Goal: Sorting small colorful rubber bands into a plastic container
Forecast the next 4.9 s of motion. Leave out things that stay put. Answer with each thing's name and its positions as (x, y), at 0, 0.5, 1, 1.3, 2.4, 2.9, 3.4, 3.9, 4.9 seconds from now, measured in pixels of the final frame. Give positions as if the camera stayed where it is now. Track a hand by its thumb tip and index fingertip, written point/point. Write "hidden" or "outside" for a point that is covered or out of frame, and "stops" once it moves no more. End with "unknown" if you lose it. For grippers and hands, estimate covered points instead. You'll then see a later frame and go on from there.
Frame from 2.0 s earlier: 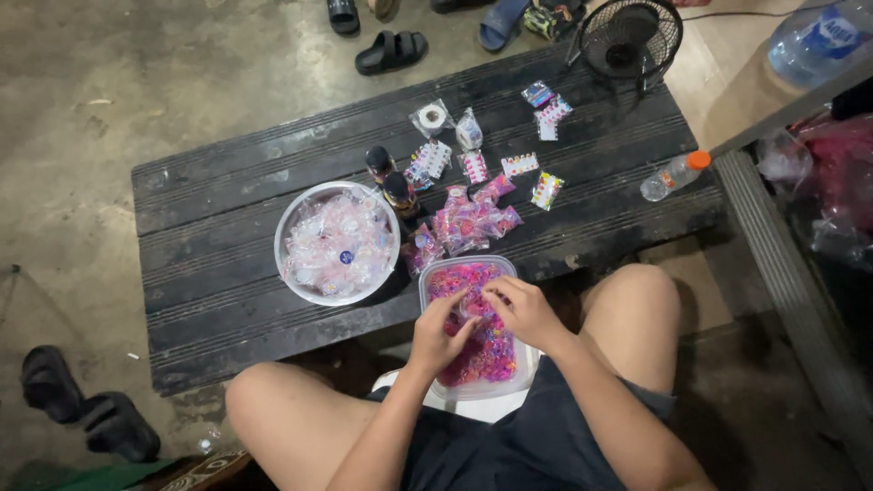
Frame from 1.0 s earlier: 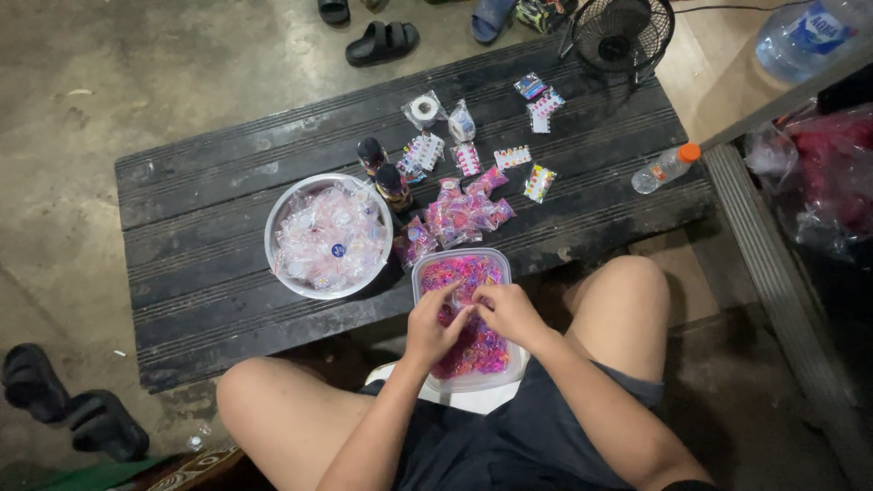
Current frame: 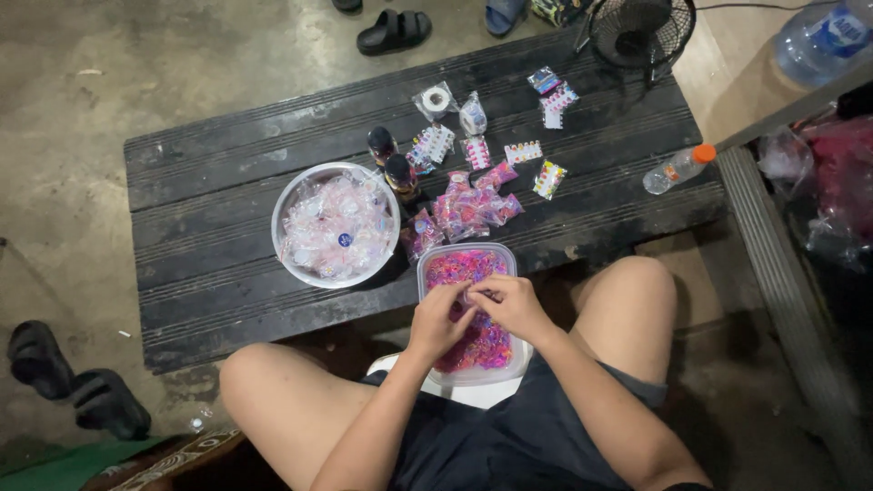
right hand: (473, 295)/(468, 291) (474, 302)/(473, 296) (474, 300)/(470, 296) (476, 298)/(470, 290) (479, 295)/(475, 288) (488, 290)/(486, 281) (484, 304)/(479, 300) (483, 301)/(479, 294) (473, 297)/(470, 294)

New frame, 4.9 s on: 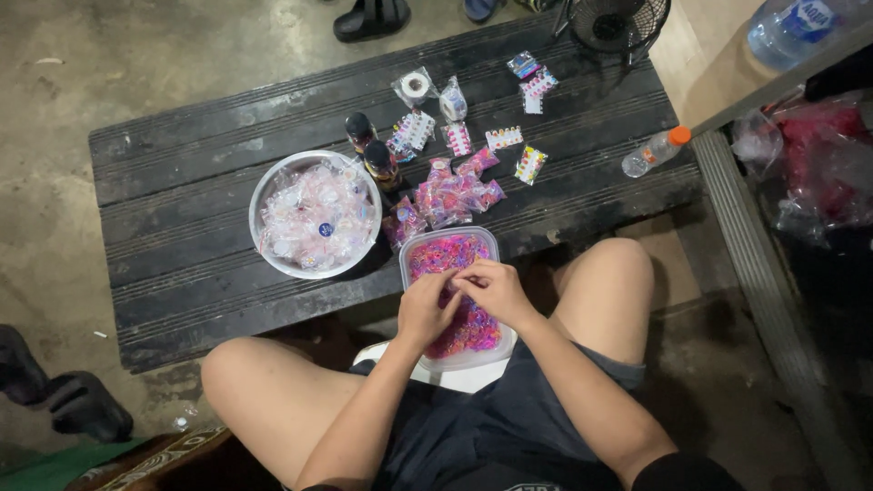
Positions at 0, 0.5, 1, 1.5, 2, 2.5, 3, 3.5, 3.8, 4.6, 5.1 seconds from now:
right hand: (458, 283)/(455, 280) (462, 285)/(464, 268) (463, 284)/(465, 265) (458, 287)/(452, 269) (452, 298)/(446, 259) (451, 286)/(447, 257) (455, 274)/(446, 259) (452, 283)/(446, 269) (454, 288)/(451, 276) (466, 296)/(460, 290) (467, 289)/(460, 284)

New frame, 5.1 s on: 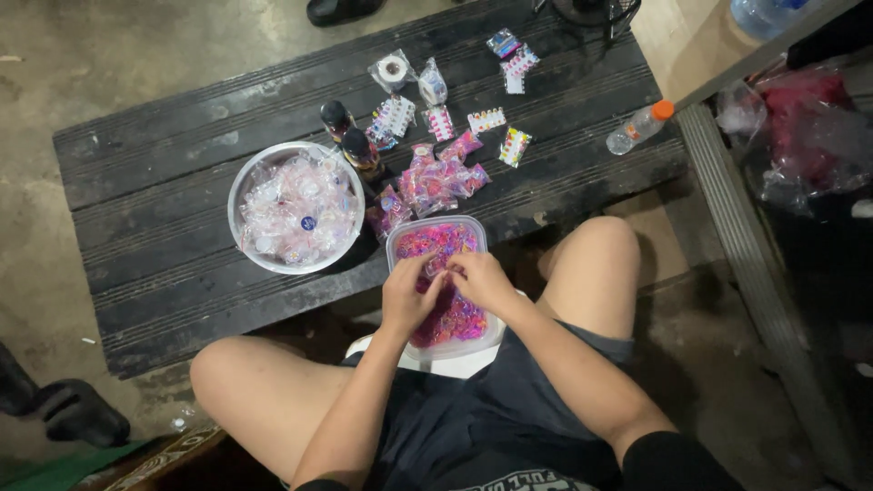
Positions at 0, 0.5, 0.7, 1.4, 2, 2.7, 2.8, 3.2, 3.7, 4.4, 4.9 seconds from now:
small clear plastic bag: (438, 267) (438, 265) (442, 261) (439, 270) (434, 285) (447, 319) (443, 321) (448, 310) (458, 321) (457, 306) (462, 294)
left hand: (445, 272)/(436, 255) (445, 272)/(436, 255) (444, 272)/(437, 252) (443, 282)/(441, 257) (442, 293)/(441, 268) (448, 323)/(452, 312) (447, 322)/(449, 315) (447, 317)/(440, 313) (461, 326)/(453, 324) (451, 316)/(449, 295) (438, 315)/(446, 304)
right hand: (454, 273)/(447, 268) (455, 265)/(448, 263) (452, 255)/(446, 251) (443, 272)/(439, 268) (440, 295)/(446, 290) (454, 317)/(455, 313) (453, 319)/(453, 313) (446, 325)/(446, 290) (449, 326)/(450, 299) (458, 309)/(466, 297) (461, 314)/(468, 293)

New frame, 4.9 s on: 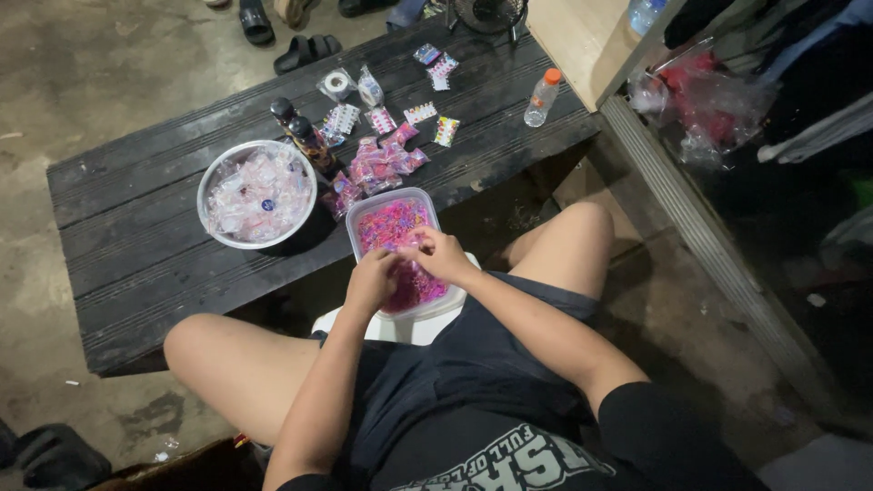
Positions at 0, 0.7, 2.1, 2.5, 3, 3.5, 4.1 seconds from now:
left hand: (394, 276)/(399, 264) (396, 273)/(400, 256) (391, 248)/(386, 238) (400, 247)/(390, 236) (403, 245)/(392, 233) stops

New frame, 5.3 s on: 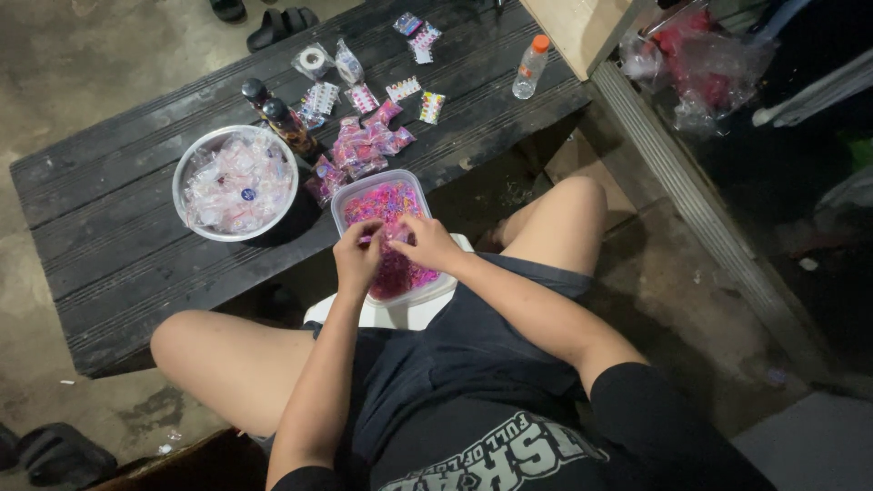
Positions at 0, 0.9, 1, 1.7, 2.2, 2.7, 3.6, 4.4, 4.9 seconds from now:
small clear plastic bag: (393, 235) (399, 228) (398, 229) (395, 239) (397, 236) (398, 236) (411, 213) (398, 225) (394, 228)
left hand: (383, 233)/(382, 224) (382, 238)/(385, 229) (380, 233)/(381, 226) (391, 233)/(391, 227) (393, 234)/(392, 228) (392, 233)/(393, 229) (389, 245)/(385, 235) (388, 246)/(381, 244) (384, 243)/(380, 241)
right hand: (393, 247)/(396, 230) (392, 239)/(400, 219) (391, 239)/(399, 221) (394, 251)/(393, 231) (393, 250)/(392, 230) (397, 247)/(392, 228) (404, 220)/(409, 205) (392, 235)/(400, 216) (392, 235)/(395, 221)

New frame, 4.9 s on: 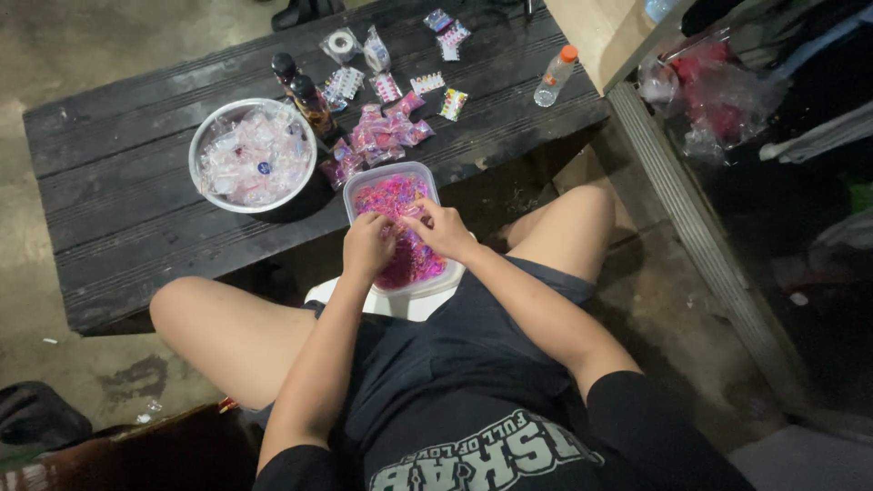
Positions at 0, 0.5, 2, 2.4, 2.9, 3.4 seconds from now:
right hand: (405, 221)/(409, 208) (403, 224)/(410, 210) (403, 228)/(406, 212) (402, 238)/(398, 215) stops

